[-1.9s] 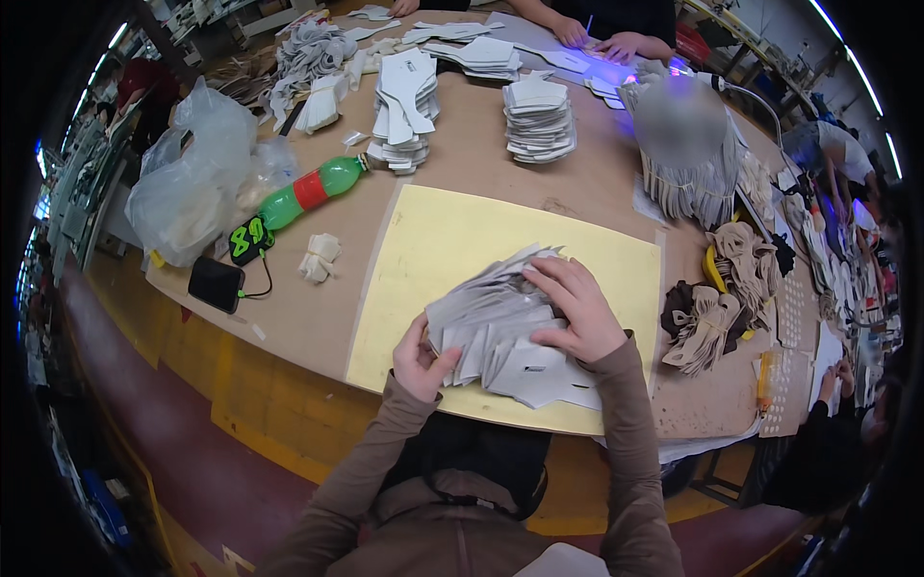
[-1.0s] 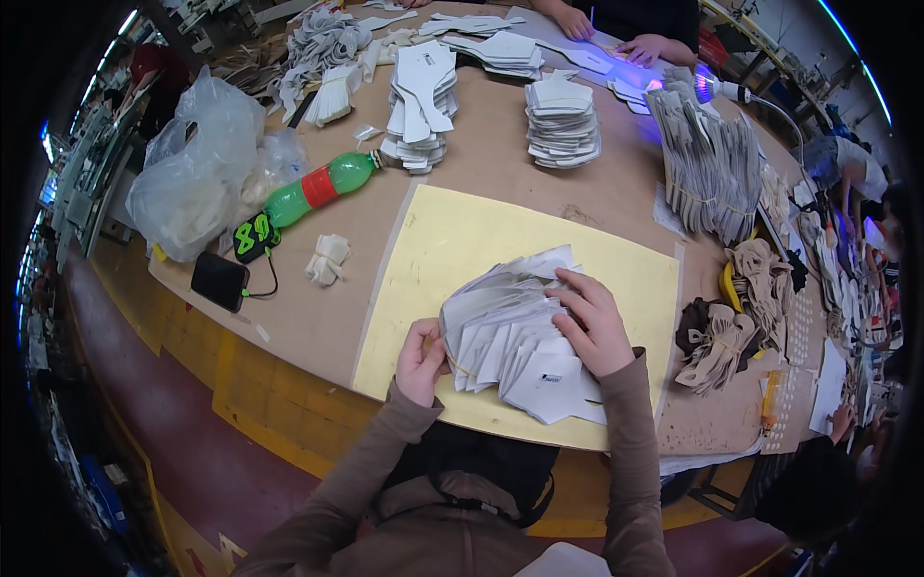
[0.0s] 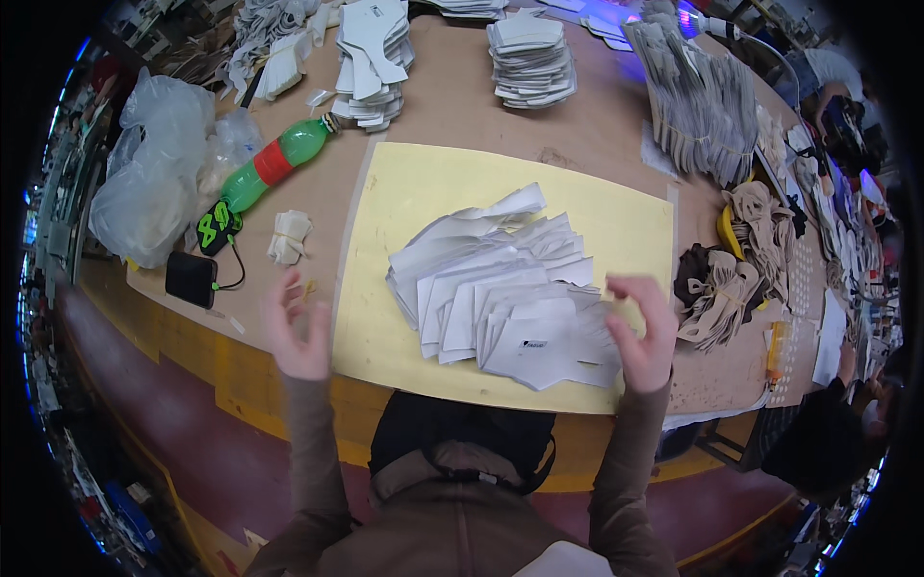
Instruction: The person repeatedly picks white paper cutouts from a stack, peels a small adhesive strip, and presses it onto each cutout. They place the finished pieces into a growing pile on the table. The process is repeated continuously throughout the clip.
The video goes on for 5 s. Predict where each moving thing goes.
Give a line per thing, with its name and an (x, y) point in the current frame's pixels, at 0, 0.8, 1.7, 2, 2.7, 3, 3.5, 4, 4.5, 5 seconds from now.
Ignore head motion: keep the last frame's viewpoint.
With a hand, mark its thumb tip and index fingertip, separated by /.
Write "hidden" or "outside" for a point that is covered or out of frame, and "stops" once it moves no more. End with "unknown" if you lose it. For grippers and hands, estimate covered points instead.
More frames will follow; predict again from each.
stack of white cutouts: (494, 291) (514, 204) (505, 216) stops
white cutout with logo: (534, 348) (547, 228) (508, 345) (508, 343) (505, 350) (504, 349) (505, 350) (503, 348) (503, 347) (460, 366)
left hand: (324, 307)/(294, 272) (481, 230)/(481, 172) (468, 331)/(472, 312) (466, 329)/(472, 311) (457, 384)/(490, 357) (469, 378)/(493, 354) (463, 380)/(490, 353) (461, 378)/(489, 348) (468, 370)/(489, 343) (407, 365)/(411, 356)
right hand: (597, 323)/(608, 281) (560, 239)/(584, 225) (530, 333)/(531, 312) (533, 334)/(535, 309) (529, 384)/(518, 359) (528, 381)/(515, 358) (525, 372)/(528, 361) (529, 370)/(526, 347) (527, 368)/(526, 346) (579, 285)/(597, 247)

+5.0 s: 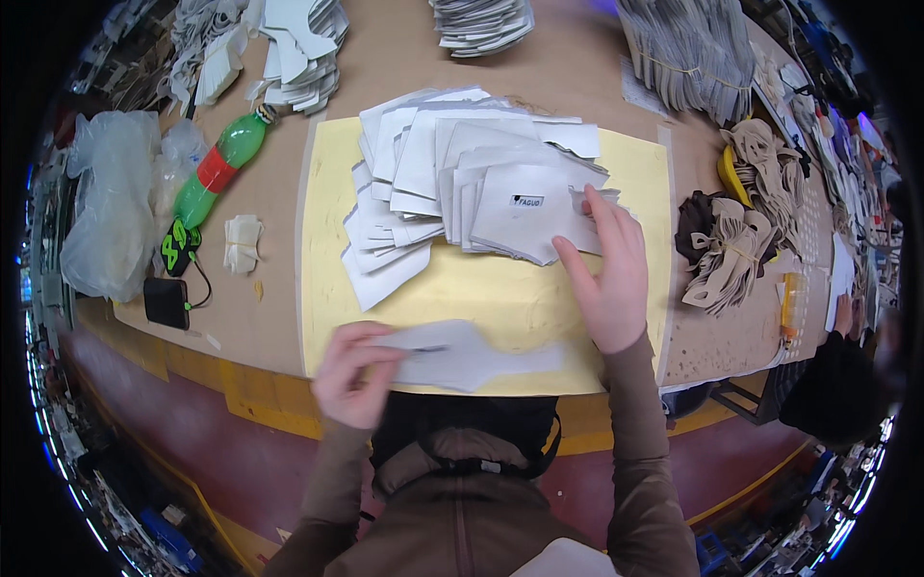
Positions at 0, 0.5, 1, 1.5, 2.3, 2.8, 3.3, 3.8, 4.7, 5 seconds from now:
white cutout with logo: (440, 355) (300, 324) (308, 330) stops
white cutout with label window: (525, 212) (502, 253) (493, 319) (509, 344) (496, 329) (495, 329) (496, 329) (495, 328) (500, 317) (502, 319)
small FAGUO logo label: (527, 201) (499, 244) (491, 314) (503, 338) (496, 320) (496, 319) (495, 320) (495, 319) (500, 319) (503, 316)
left hand: (385, 360)/(385, 352) (350, 349)/(349, 335) (450, 347)/(442, 303) (461, 344)/(456, 318) (472, 379)/(481, 339) (476, 378)/(491, 335) (475, 376)/(490, 334) (476, 376)/(489, 332) (494, 363)/(493, 331) (381, 364)/(363, 336)
right hand: (564, 250)/(580, 205) (547, 260)/(554, 243) (542, 330)/(546, 310) (553, 330)/(544, 315) (523, 369)/(513, 335) (521, 375)/(504, 341) unknown

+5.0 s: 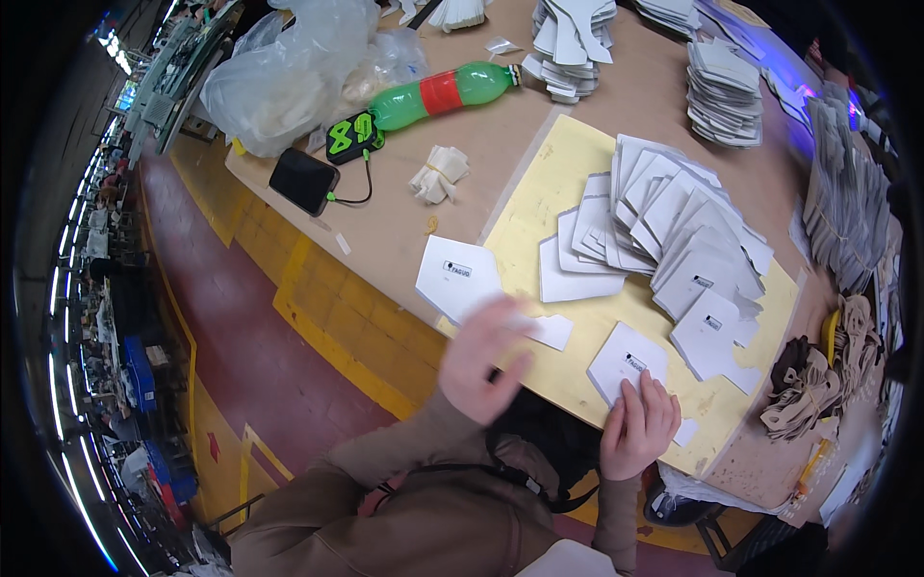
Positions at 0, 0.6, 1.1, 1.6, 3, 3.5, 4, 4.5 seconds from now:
white cutout with label window: (630, 364) (635, 368) (627, 365) (627, 377) (638, 401) (637, 394) (630, 395) (629, 398)
left hand: (516, 351)/(519, 319) (452, 299)/(428, 256) (598, 373)/(617, 326) (600, 371)/(609, 344) (570, 408)/(583, 403) (596, 396)/(603, 385) (595, 387)/(599, 385) (620, 357)/(618, 358)
right hand: (623, 403)/(628, 384) (630, 396)/(650, 372) (631, 394)/(649, 376) (624, 398)/(638, 379) (582, 416)/(588, 413) (606, 423)/(606, 421) (599, 415)/(599, 425) (628, 433)/(615, 447)

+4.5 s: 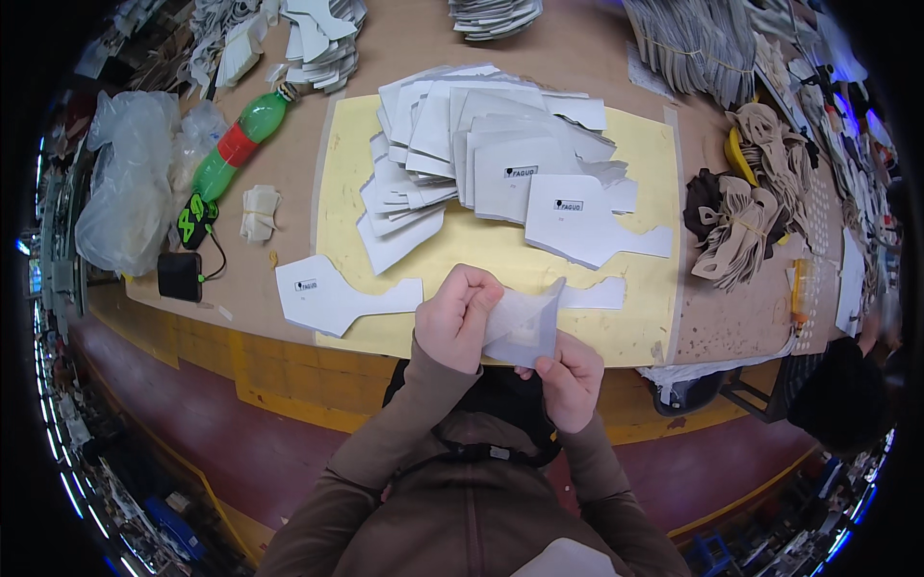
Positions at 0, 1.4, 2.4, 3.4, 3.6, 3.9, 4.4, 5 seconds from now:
white cutout with label window: (523, 325) (525, 354) (535, 359) (549, 355) (552, 353) (556, 366) (565, 356) (593, 366)
small FAGUO logo label: hidden hidden hidden hidden hidden hidden (570, 346) (606, 356)
left hand: (490, 289)/(492, 290) (498, 320)/(502, 317) (488, 299)/(511, 310) (526, 343)/(510, 327) (521, 338)/(493, 344) (522, 343)/(487, 341) (454, 298)/(440, 285) (433, 291)/(403, 262)
right hand: (539, 359)/(538, 379) (520, 389)/(513, 378) (547, 380)/(526, 335) (563, 372)/(545, 334) (570, 368)/(553, 332) (585, 380)/(547, 329) (596, 371)/(573, 340) (619, 395)/(600, 372)

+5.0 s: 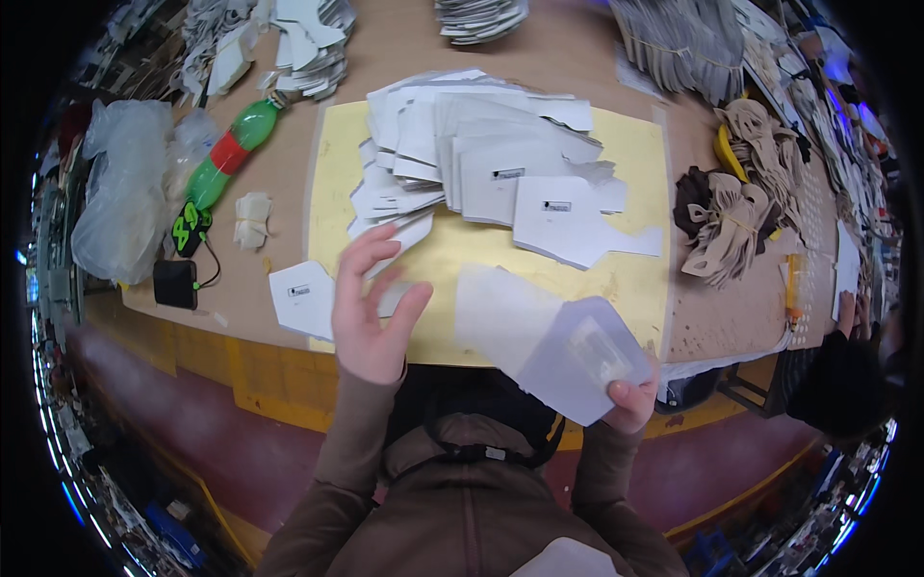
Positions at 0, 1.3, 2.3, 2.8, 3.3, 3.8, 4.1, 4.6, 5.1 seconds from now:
white cutout with label window: (585, 361) (481, 311) (482, 344) (510, 343) (717, 407) (682, 375) (671, 366) (536, 373) (526, 375)
small FAGUO logo label: (598, 351) (480, 313) (439, 314) (427, 304) (512, 298) (507, 303) (508, 300) stops
left hand: (423, 289)/(393, 260) (466, 364)/(476, 354) (422, 310)/(420, 303) (417, 297)/(412, 274) (502, 312)/(500, 287) (488, 347)/(491, 308) (489, 352)/(489, 309) (510, 376)/(512, 357) (478, 374)/(480, 352)
right hand: (611, 388)/(592, 366) (488, 365)/(494, 352) (494, 367)/(489, 351) (555, 370)/(544, 348) (752, 423)/(750, 377) (707, 351)/(719, 321) (710, 349)/(709, 332) (553, 374)/(549, 343) (572, 373)/(576, 364)

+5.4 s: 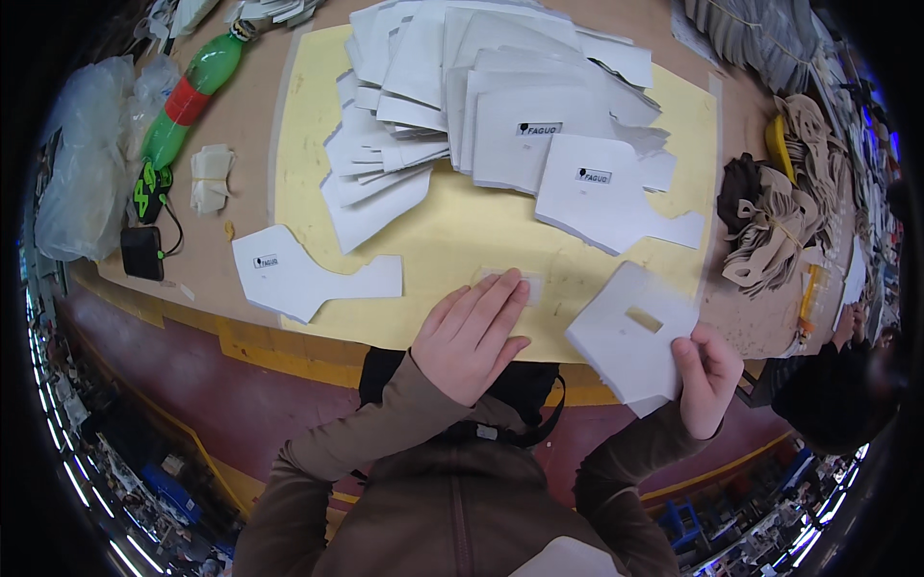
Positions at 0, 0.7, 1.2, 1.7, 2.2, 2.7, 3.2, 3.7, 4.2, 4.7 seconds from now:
white cutout with label window: (637, 332) (640, 315) (638, 292) stops
small FAGUO logo label: (517, 287) (511, 286) (507, 305) (505, 300) (504, 300) (506, 305) (523, 323) (515, 325) (509, 327) (505, 336)
left hand: (517, 344)/(522, 289) (492, 335)/(492, 271) (486, 307)/(480, 286) (486, 327)/(491, 316) (494, 333)/(497, 322) (496, 333)/(496, 321) (501, 336)/(501, 311) (491, 327)/(492, 314) (481, 338)/(492, 328) (489, 320)/(491, 314)
right hand: (667, 338)/(667, 332) (678, 329)/(679, 313) (618, 350)/(626, 323) (508, 339)/(514, 315) (515, 336)/(521, 318) (522, 331)/(520, 317) (536, 332)/(533, 325) (535, 334)/(532, 329) (502, 349)/(509, 343) (518, 347)/(520, 352)

